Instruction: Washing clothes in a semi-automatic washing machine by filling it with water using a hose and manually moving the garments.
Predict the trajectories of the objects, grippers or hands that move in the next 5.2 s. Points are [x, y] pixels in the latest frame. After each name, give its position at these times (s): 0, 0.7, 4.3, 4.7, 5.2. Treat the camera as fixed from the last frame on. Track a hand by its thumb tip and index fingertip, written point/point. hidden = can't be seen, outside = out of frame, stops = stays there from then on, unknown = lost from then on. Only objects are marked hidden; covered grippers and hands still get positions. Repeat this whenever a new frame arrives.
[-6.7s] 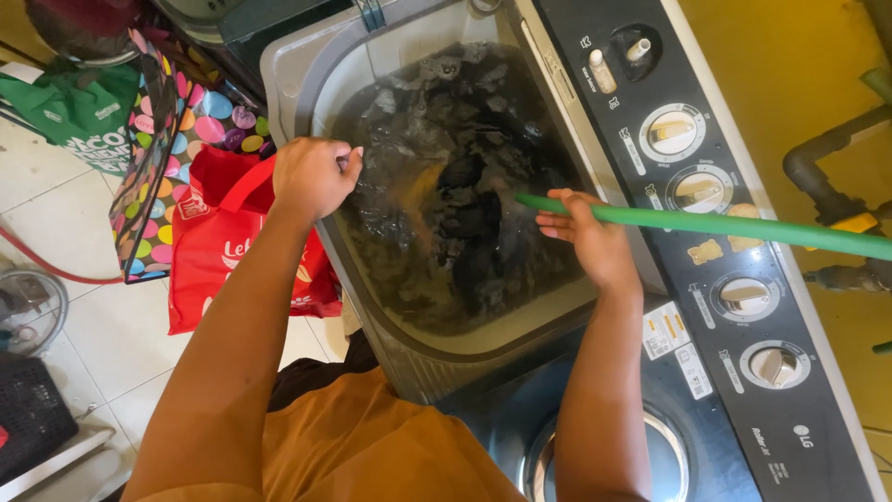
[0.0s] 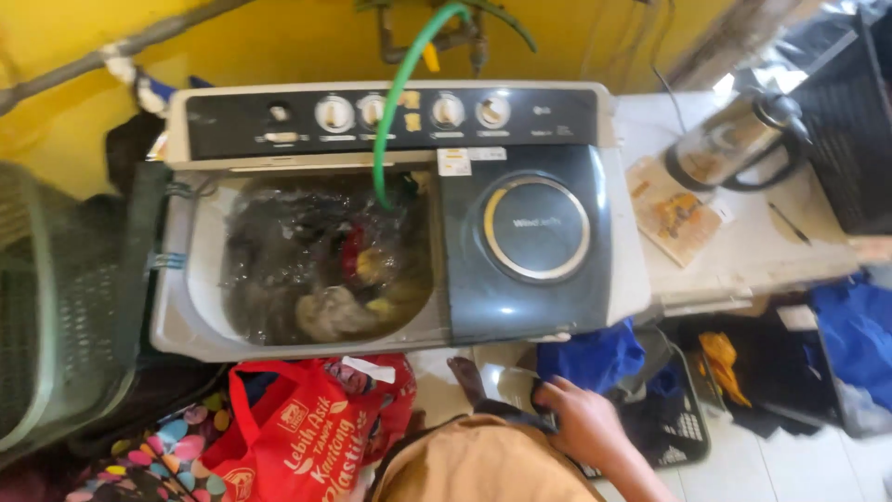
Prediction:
right hand: [553, 434]/[543, 404] [534, 393]/[534, 410] [602, 407]/[592, 409] outside outside

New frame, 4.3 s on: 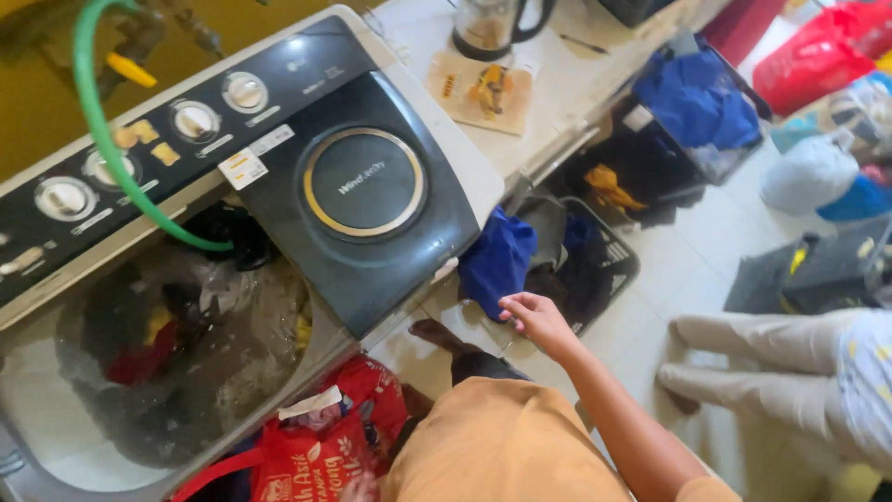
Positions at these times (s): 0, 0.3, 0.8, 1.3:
left hand: [370, 453]/[376, 457] [399, 343]/[402, 339] [407, 326]/[379, 280] [412, 325]/[378, 279]
right hand: [501, 299]/[498, 305] [558, 395]/[553, 400] [632, 448]/[621, 449] [631, 490]/[621, 493]

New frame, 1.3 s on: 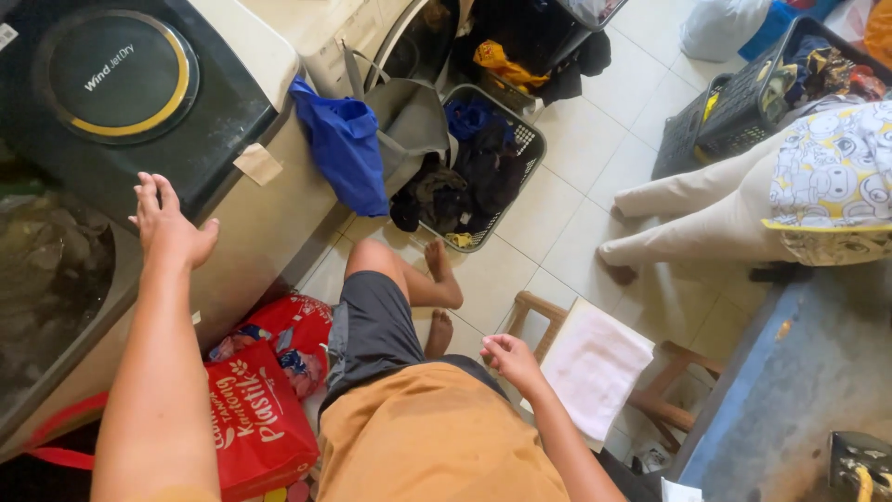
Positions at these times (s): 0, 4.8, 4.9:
left hand: [214, 221]/[154, 178] [68, 189]/[91, 188] [46, 236]/[66, 226]
right hand: [486, 339]/[482, 345] [436, 244]/[441, 245] [426, 240]/[431, 243]

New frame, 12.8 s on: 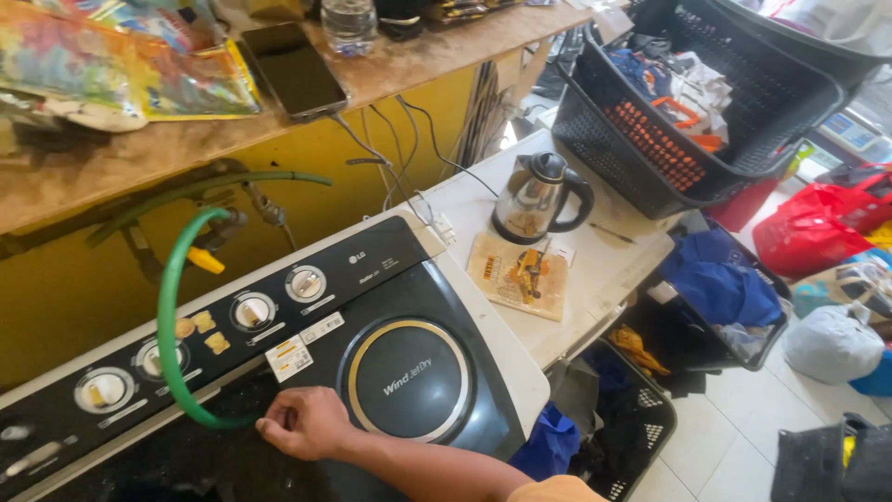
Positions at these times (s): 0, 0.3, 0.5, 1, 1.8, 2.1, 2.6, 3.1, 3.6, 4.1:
right hand: [260, 421]/[270, 429] [251, 433]/[259, 432] [246, 429]/[259, 431] [241, 435]/[257, 439] stops

